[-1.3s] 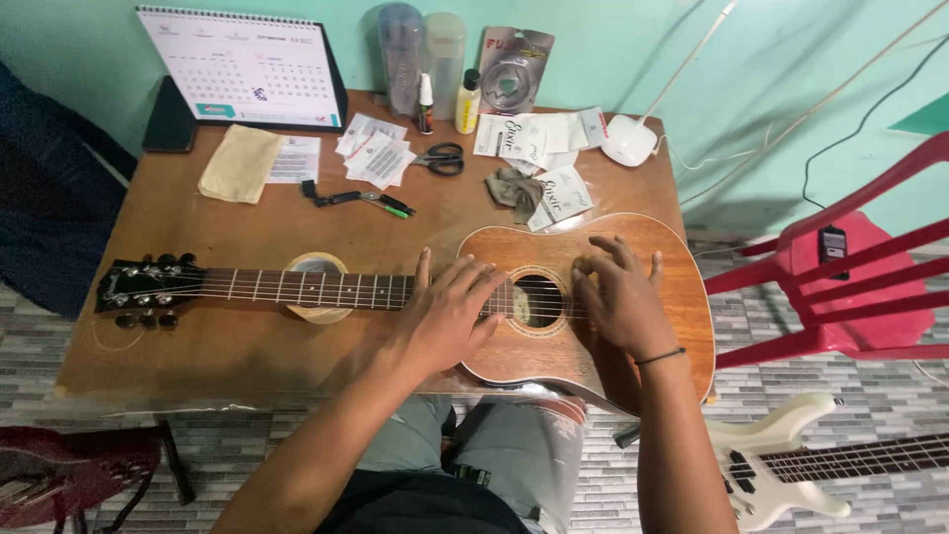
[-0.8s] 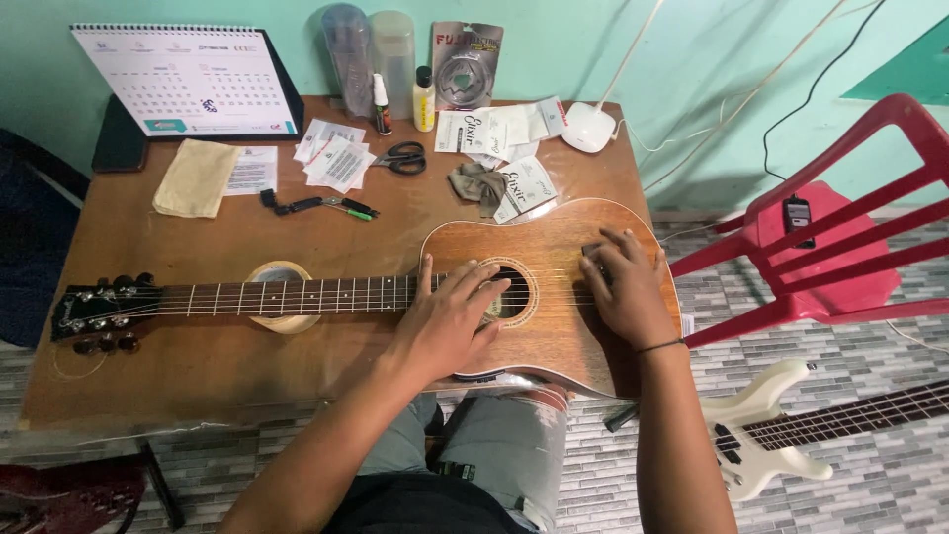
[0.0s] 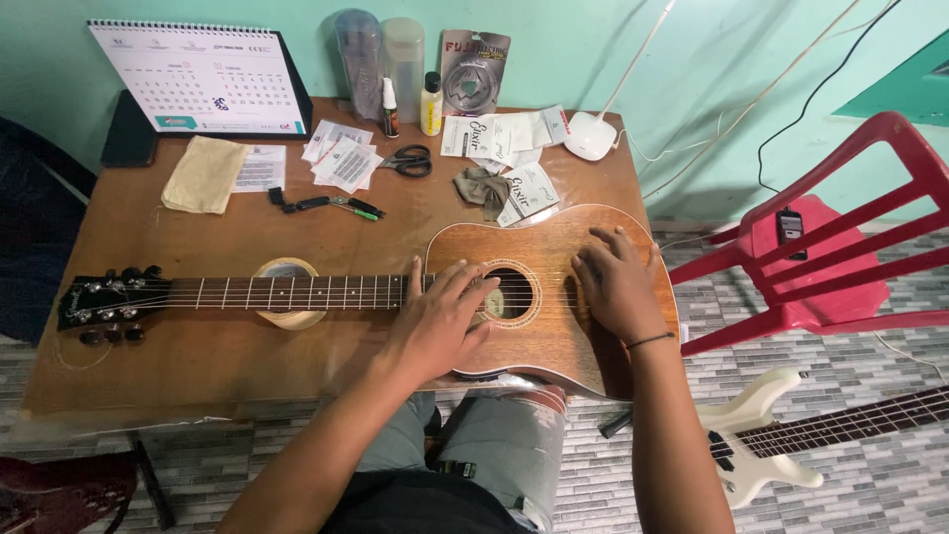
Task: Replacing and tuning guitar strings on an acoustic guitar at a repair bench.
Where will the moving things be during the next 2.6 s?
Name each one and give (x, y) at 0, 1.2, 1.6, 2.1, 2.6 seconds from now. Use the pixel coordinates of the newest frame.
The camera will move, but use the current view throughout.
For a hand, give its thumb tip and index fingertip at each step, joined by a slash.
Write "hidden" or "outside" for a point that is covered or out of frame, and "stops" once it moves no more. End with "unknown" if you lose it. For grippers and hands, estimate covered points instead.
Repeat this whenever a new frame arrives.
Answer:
left hand: (491, 326)/(494, 285) (357, 326)/(337, 266) (330, 314)/(306, 265) (369, 322)/(353, 265) (410, 307)/(390, 259)
right hand: (573, 262)/(578, 262) (411, 347)/(427, 285) (412, 322)/(411, 267) (418, 323)/(430, 266) (546, 309)/(572, 267)

